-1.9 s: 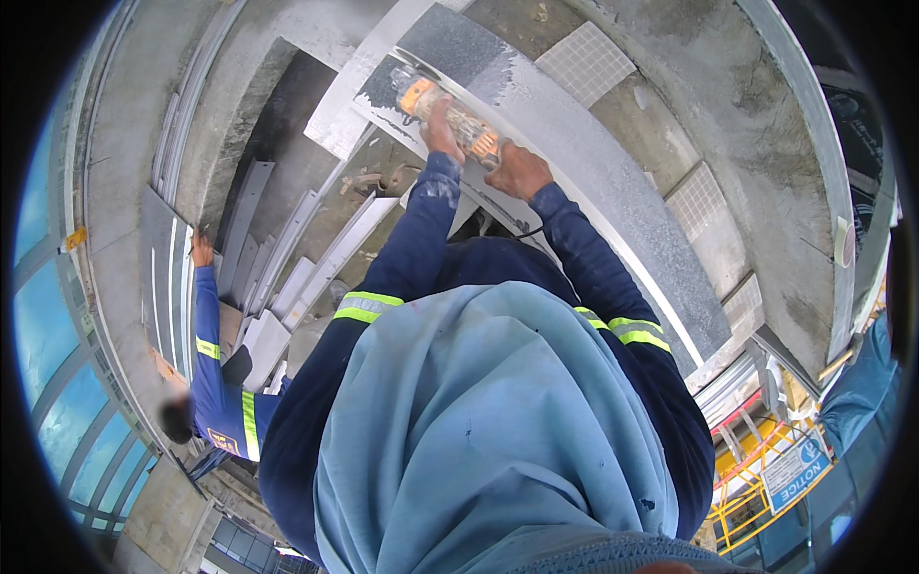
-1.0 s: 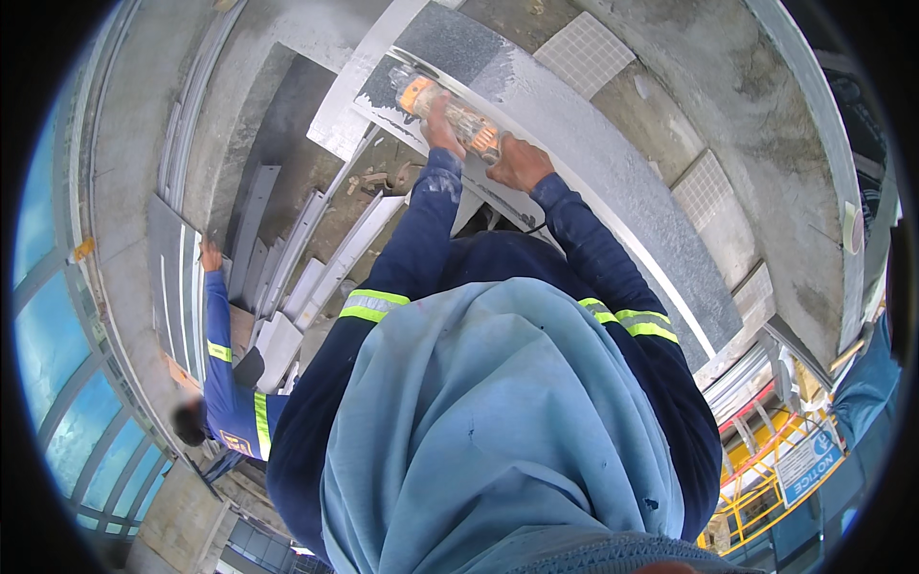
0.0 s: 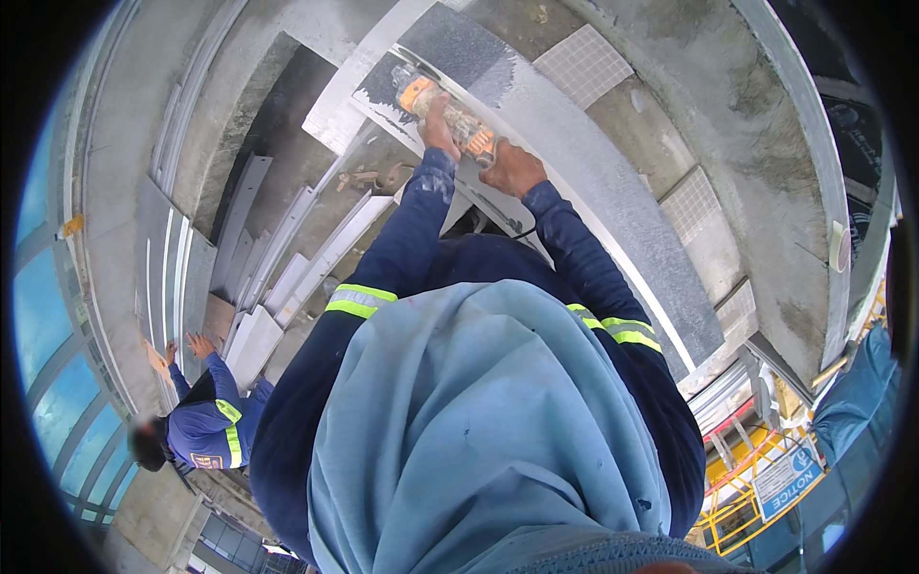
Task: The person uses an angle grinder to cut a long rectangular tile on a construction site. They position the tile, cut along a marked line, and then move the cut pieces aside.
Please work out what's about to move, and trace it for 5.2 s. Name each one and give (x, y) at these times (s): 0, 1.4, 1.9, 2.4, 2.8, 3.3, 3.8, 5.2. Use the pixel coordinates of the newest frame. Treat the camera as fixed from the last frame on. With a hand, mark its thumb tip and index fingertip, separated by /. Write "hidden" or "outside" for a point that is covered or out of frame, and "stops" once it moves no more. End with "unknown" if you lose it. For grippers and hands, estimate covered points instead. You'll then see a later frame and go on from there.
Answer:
orange angle grinder: (445, 113) (450, 120) (452, 122) (452, 123) (450, 122) (459, 127) (453, 123) (467, 133)
left hand: (443, 96)/(445, 94) (447, 101)/(450, 98) (449, 103)/(454, 100) (449, 103)/(455, 101) (449, 100)/(454, 98) (455, 109)/(459, 107) (454, 105)/(455, 103) (465, 116)/(468, 113)
right hand: (485, 177)/(503, 157) (492, 180)/(507, 161) (496, 186)/(509, 167) (494, 185)/(509, 166) (491, 182)/(507, 163) (500, 193)/(518, 171) (495, 185)/(512, 165) (508, 198)/(525, 175)

